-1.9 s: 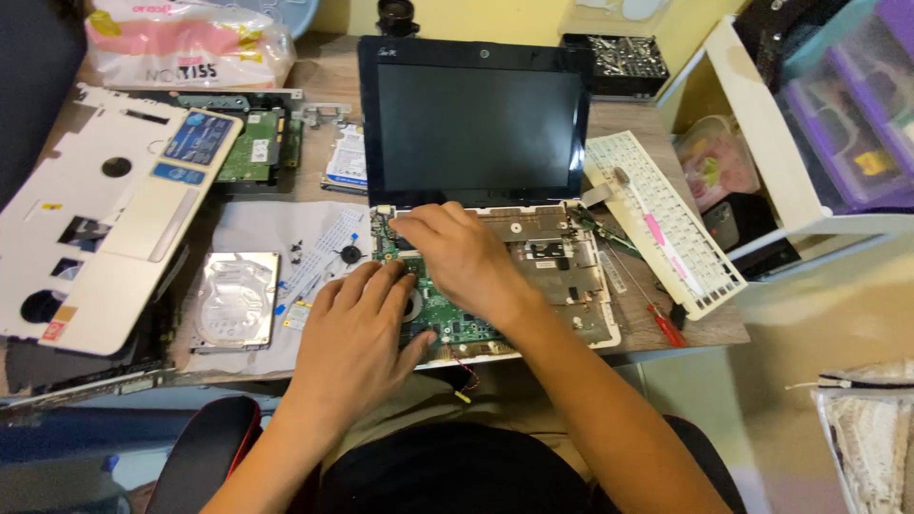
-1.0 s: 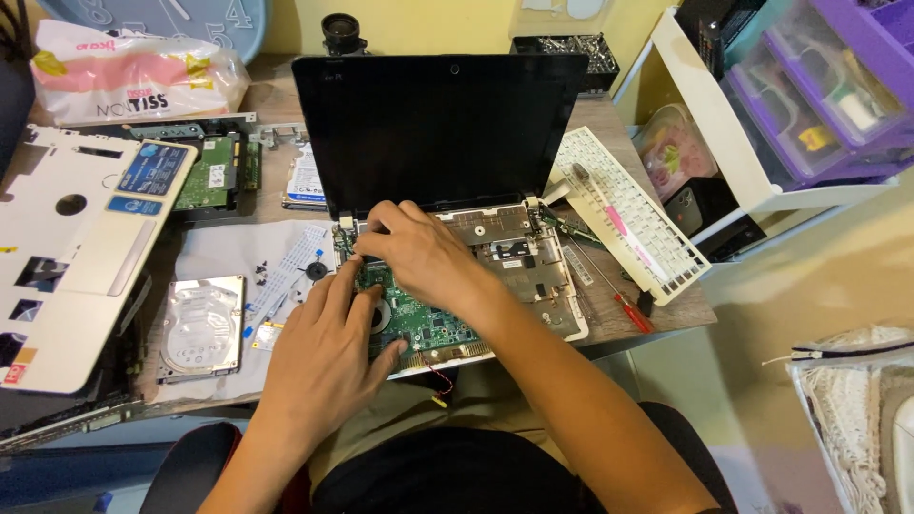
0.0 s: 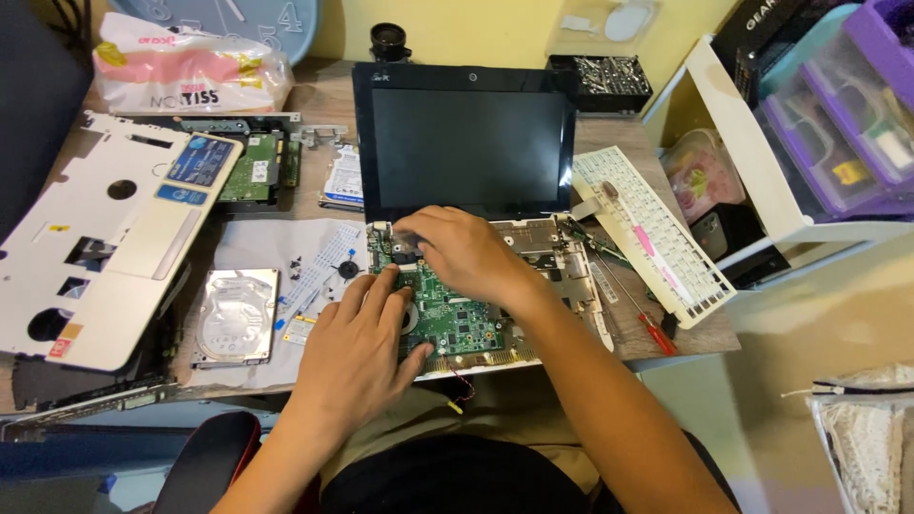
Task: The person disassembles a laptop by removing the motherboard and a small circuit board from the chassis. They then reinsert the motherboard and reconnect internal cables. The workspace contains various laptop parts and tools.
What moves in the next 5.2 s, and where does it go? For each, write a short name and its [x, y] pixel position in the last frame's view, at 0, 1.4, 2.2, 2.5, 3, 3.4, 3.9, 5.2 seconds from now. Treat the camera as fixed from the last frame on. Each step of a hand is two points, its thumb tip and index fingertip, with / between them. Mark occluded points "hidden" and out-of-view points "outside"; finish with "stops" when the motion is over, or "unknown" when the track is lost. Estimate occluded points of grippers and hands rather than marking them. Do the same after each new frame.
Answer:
left hand: [430, 345]/[404, 298] [393, 297]/[382, 250] [387, 294]/[385, 256] [390, 294]/[388, 259] [388, 297]/[384, 261] [387, 295]/[375, 257] [390, 292]/[383, 251] [384, 291]/[376, 249]
right hand: [424, 245]/[397, 231] [419, 265]/[404, 252] [425, 261]/[414, 255] [425, 262]/[413, 256] [428, 265]/[406, 260] [428, 266]/[407, 266] [429, 269]/[405, 265] [428, 267]/[392, 262]

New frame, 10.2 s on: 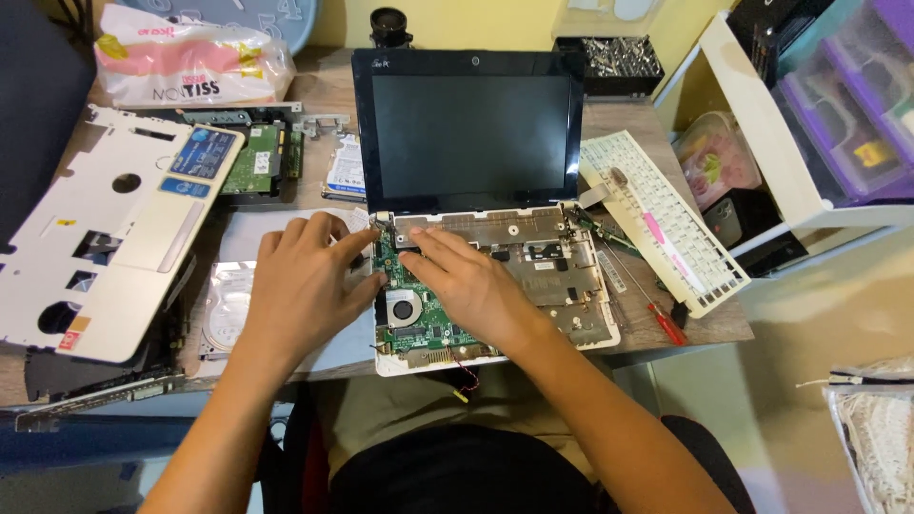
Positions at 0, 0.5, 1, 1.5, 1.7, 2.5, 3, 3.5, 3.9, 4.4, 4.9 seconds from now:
left hand: [375, 282]/[374, 239] [375, 281]/[363, 257] [380, 261]/[362, 269] [378, 257]/[363, 265] [361, 281]/[352, 285] [378, 291]/[355, 327] [370, 291]/[355, 314] [372, 333]/[392, 331] [394, 346]/[425, 319] [432, 383]/[452, 338] [427, 379]/[451, 343]
right hand: [428, 268]/[404, 260] [480, 278]/[453, 263] [515, 348]/[505, 320] [518, 345]/[506, 317] [517, 344]/[506, 314] [501, 363]/[492, 329] [501, 364]/[491, 328] [493, 392]/[500, 390] [471, 387]/[479, 389] [495, 400]/[492, 401] [669, 270]/[679, 245]

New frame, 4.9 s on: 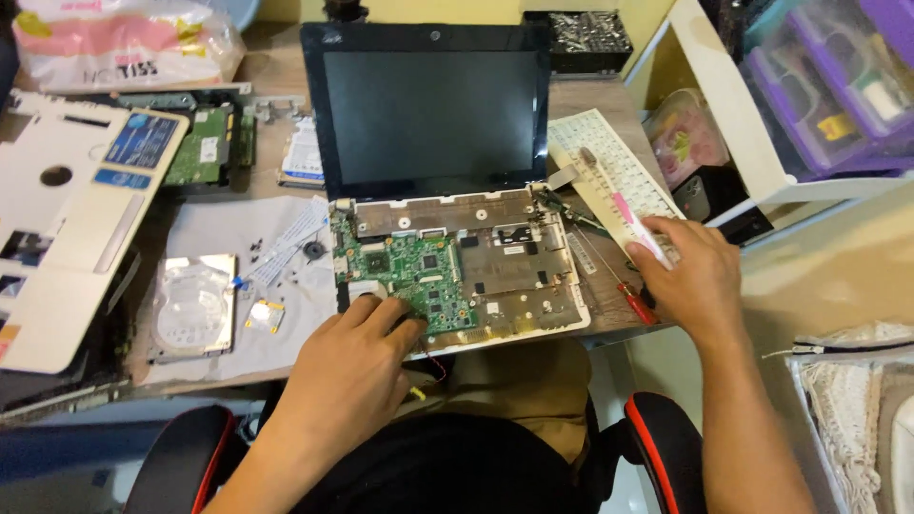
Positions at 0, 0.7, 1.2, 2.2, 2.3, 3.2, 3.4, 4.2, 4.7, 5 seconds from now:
small narrow green circuit board: [584, 221] [584, 215] [579, 215] [590, 204] [590, 204] [595, 213] [597, 215] [587, 270] [567, 268] [567, 266]
white laptop keyboard: [626, 197] [624, 178] [624, 178] [604, 179] [603, 179] [618, 169] stops
right hand: [635, 247]/[645, 222] [583, 228]/[564, 187] [581, 225]/[560, 194] [570, 205]/[558, 162] [567, 202]/[553, 160] [590, 186]/[576, 148] [589, 189]/[574, 153] [580, 232]/[572, 208] [565, 232]/[556, 205] [560, 228]/[555, 204]

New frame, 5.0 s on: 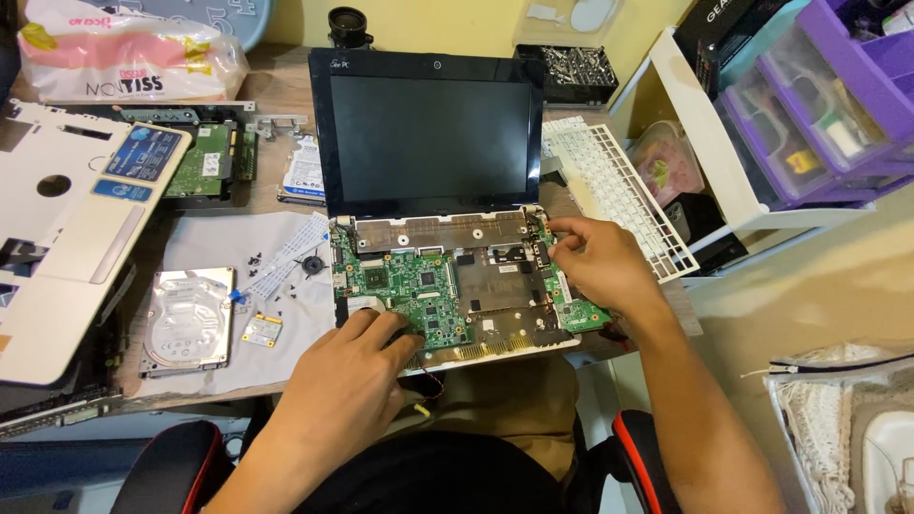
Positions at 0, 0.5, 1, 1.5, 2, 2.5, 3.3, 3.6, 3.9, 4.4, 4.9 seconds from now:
small narrow green circuit board: [566, 286] [567, 287] [592, 266] [582, 266] [566, 265] stops
left hand: [386, 385]/[412, 344] [385, 384]/[413, 342] [385, 383]/[413, 342] [382, 376]/[410, 340] [387, 385]/[414, 340] [383, 376]/[403, 359] [402, 396]/[405, 350] [379, 376]/[403, 357] [397, 391]/[408, 343] [348, 312]/[340, 269] [381, 364]/[367, 293]
right hand: [555, 249]/[549, 226] [551, 247]/[546, 226] [586, 248]/[577, 232] [587, 248]/[577, 242] [479, 85]/outside [493, 68]/[486, 54] [527, 155]/[539, 119] [525, 115]/[532, 88] [520, 102]/[525, 76] [514, 100]/[516, 71] [490, 76]/[476, 54]

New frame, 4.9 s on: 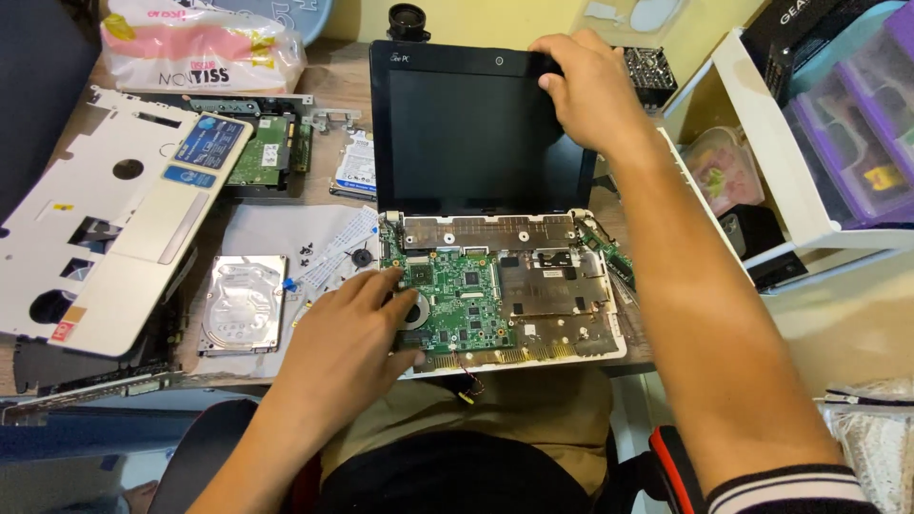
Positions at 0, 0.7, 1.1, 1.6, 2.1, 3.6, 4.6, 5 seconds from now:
green motherboard with fan: [447, 300] [446, 300] [448, 299] [455, 295] [425, 308] [325, 321] [313, 306] [313, 306]
left hand: [420, 361]/[410, 290] [419, 358]/[411, 290] [400, 356]/[400, 270] [383, 362]/[391, 261] [373, 381]/[385, 293] [291, 294]/[283, 248] [450, 377]/[443, 316] [452, 378]/[442, 317]
right hand: [546, 75]/[533, 52] [489, 282]/[486, 245] [484, 278]/[491, 248] [497, 259]/[495, 242] [478, 287]/[475, 269] [514, 106]/[524, 3] [611, 274]/[610, 233] [621, 270]/[610, 231]

